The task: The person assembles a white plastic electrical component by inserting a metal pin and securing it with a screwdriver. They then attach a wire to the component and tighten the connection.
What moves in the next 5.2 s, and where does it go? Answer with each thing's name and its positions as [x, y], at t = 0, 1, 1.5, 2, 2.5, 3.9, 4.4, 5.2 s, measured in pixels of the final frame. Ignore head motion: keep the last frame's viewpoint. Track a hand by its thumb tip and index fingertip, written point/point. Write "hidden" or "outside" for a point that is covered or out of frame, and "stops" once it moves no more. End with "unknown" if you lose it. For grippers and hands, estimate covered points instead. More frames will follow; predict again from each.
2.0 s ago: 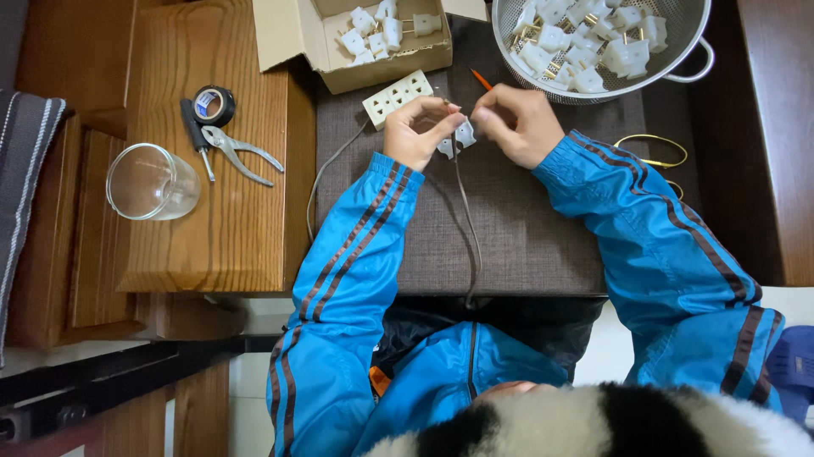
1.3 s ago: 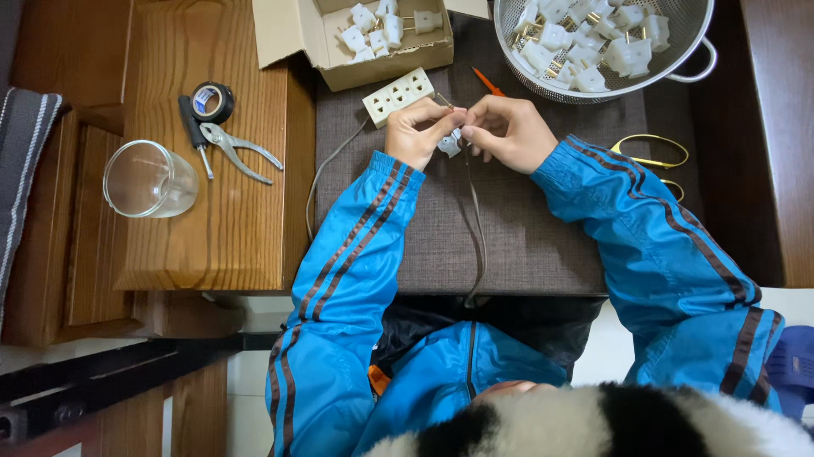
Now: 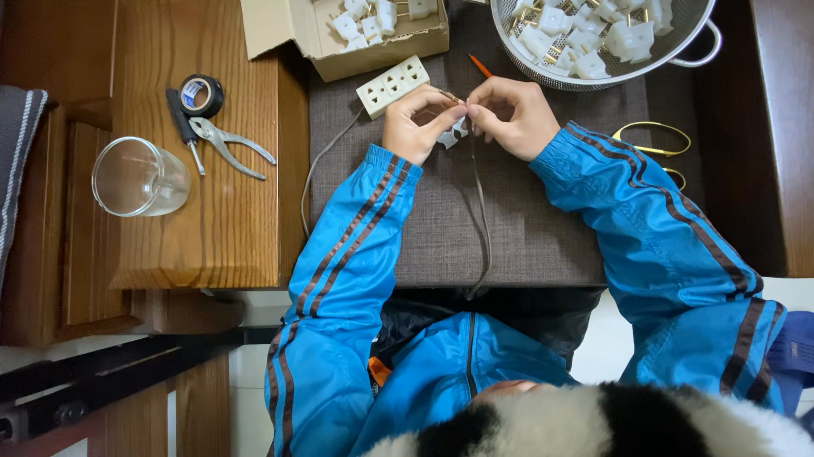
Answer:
grey electrical cord: [483, 209] [504, 216] [500, 208] stops
small brass plug pin: [452, 96] hidden hidden [469, 90] [466, 97] stops
left hand: [464, 109]/[460, 108] [404, 78]/[403, 60] [445, 88]/[451, 87] [472, 105]/[469, 89] [470, 106]/[463, 99] [469, 102]/[465, 91] stops
right hand: [465, 107]/[469, 113] [463, 129]/[460, 127] [502, 103]/[502, 101] [471, 98]/[473, 95] [468, 96]/[469, 101] [472, 100]/[474, 99] [471, 102]/[471, 102] [470, 108]/[472, 105]

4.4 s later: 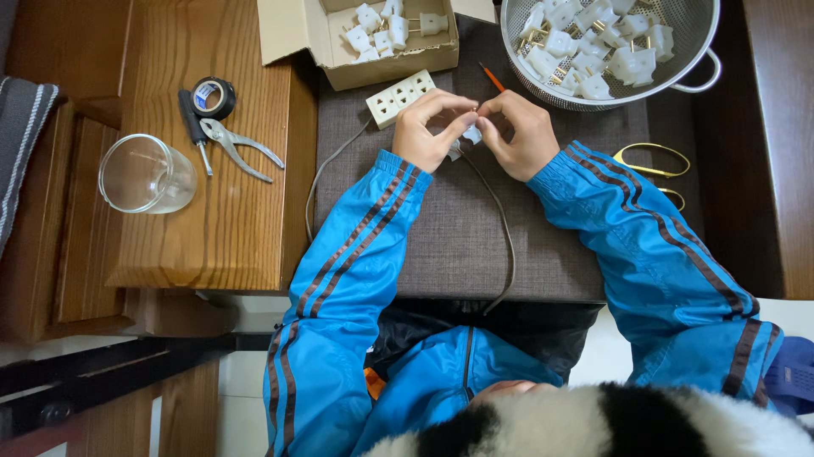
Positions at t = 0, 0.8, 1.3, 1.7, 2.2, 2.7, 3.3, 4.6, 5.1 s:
orange screwdriver: [495, 80] [495, 80] [495, 80] [495, 80] [495, 80] [495, 80] [502, 102] [485, 107] [484, 110]
small brass plug pin: [476, 109] [479, 112] hidden hidden hidden [476, 112] [435, 80] [435, 83] [439, 88]
left hand: [476, 111]/[475, 103] [475, 112]/[477, 103] [478, 116]/[479, 107] [476, 114]/[481, 111] [473, 111]/[478, 107] [478, 117]/[476, 106] [437, 88]/[433, 72] [430, 88]/[434, 68] [438, 92]/[441, 77]
right hand: [480, 116]/[480, 116] [478, 122]/[481, 119] [478, 123]/[480, 118] [480, 121]/[478, 117] [480, 120]/[479, 112] [482, 119]/[477, 113] [521, 115]/[522, 110] [492, 104]/[485, 95] [491, 101]/[492, 127]

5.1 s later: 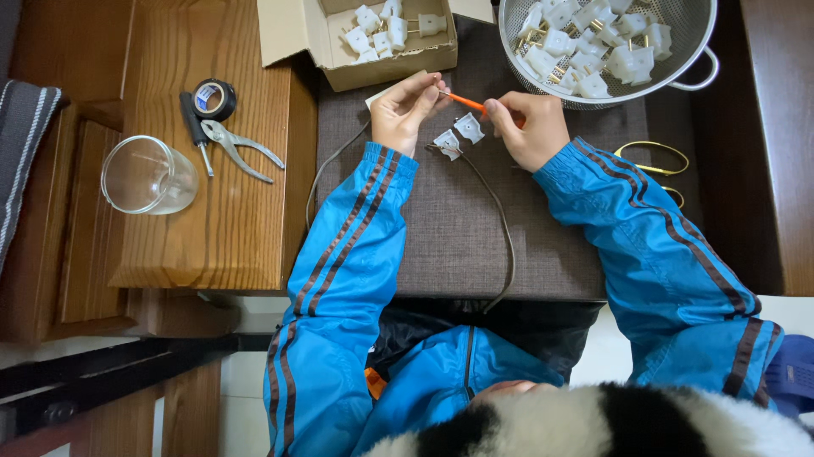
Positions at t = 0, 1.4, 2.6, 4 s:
orange screwdriver: [481, 108] [489, 95] [495, 87] [478, 102]
small brass plug pin: [438, 88] [430, 81] [418, 67] [463, 110]
left hand: [436, 91]/[439, 76] [430, 85]/[429, 71] [421, 81]/[415, 57] [470, 120]/[469, 96]
right hand: [488, 100]/[490, 125] [490, 101]/[503, 91] [506, 93]/[504, 80] [478, 121]/[474, 116]

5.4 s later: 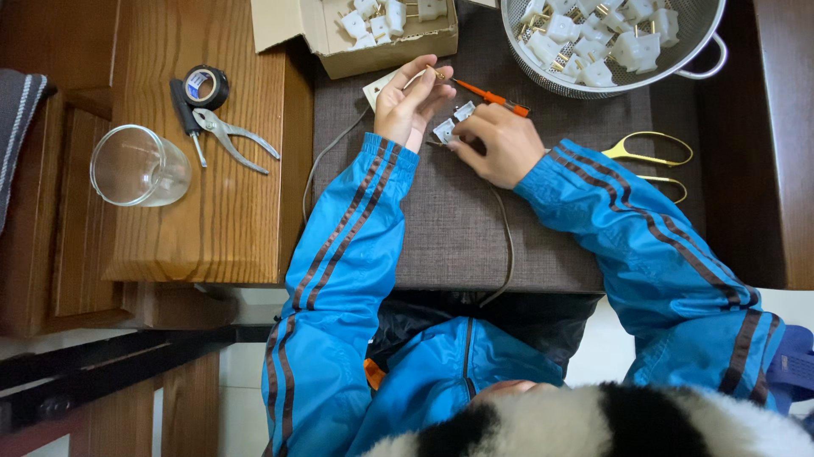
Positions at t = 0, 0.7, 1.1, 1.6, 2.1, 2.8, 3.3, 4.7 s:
small brass plug pin: [439, 75] [452, 85] [458, 94] [459, 94] [464, 97] [468, 100] [464, 96] [464, 93]
left hand: [431, 74]/[435, 60] [445, 84]/[449, 70] [456, 92]/[460, 80] [459, 95]/[462, 81] [463, 96]/[466, 84] [471, 108]/[469, 91] [466, 101]/[465, 85] [469, 100]/[470, 81]
right hand: [451, 143]/[456, 133] [465, 118]/[470, 120] [467, 112]/[473, 117] [469, 111]/[475, 116] [472, 110]/[477, 114] [473, 110]/[479, 116] [467, 109]/[484, 106] [474, 106]/[477, 105]

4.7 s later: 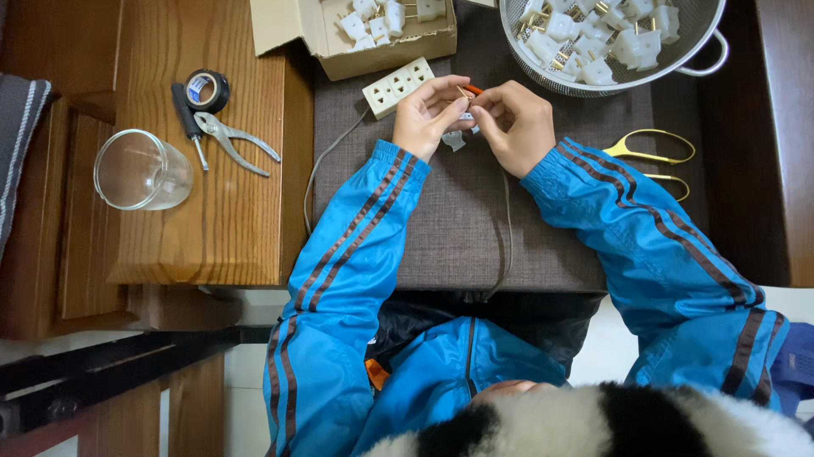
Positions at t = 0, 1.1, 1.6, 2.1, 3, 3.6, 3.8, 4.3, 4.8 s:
orange screwdriver: [474, 90] [474, 90] [474, 90] [474, 90] [482, 86] [493, 86] [495, 82] [493, 87] [500, 83]
grey electrical cord: [509, 211] [502, 211] [501, 210] [501, 212] [480, 196] [491, 193] stops
small brass plug pin: [463, 94] [466, 100] [467, 103] [465, 102] [431, 77] [436, 78] [434, 74] [435, 79] [441, 83]
left hand: [469, 101]/[469, 82] [466, 98]/[469, 95] [466, 97]/[470, 92] [463, 97]/[466, 93] [429, 79]/[431, 70] [438, 82]/[440, 74] [436, 81]/[439, 75] [437, 81]/[440, 75] [443, 88]/[445, 80]
right hand: [473, 107]/[476, 106] [476, 107]/[482, 104] [467, 111]/[484, 108] [464, 114]/[480, 113] [498, 102]/[507, 92] [500, 87]/[503, 80] [509, 80]/[510, 80] [504, 83]/[506, 84] [515, 78]/[517, 73]

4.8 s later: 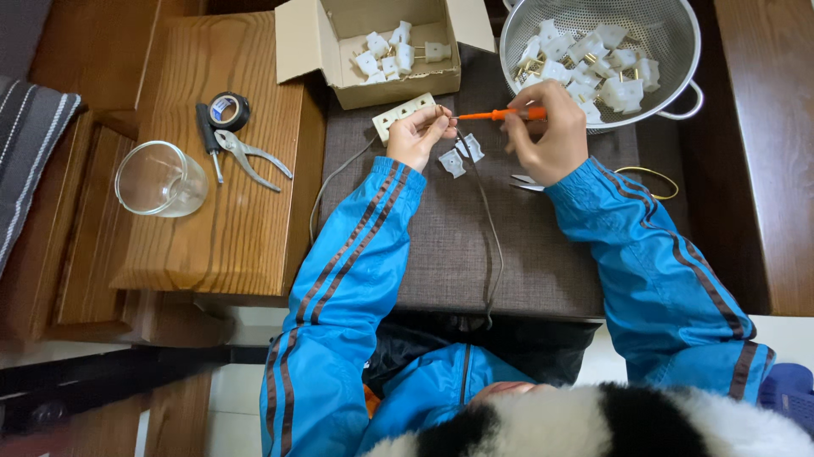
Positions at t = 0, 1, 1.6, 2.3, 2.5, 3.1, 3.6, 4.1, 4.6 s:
right hand: [514, 111]/[515, 106] [516, 115]/[532, 101] [520, 104]/[528, 112] [511, 115]/[521, 108] [503, 119]/[518, 102] [507, 120]/[513, 110] [507, 118]/[514, 113] [506, 113]/[515, 101] [506, 115]/[514, 113]

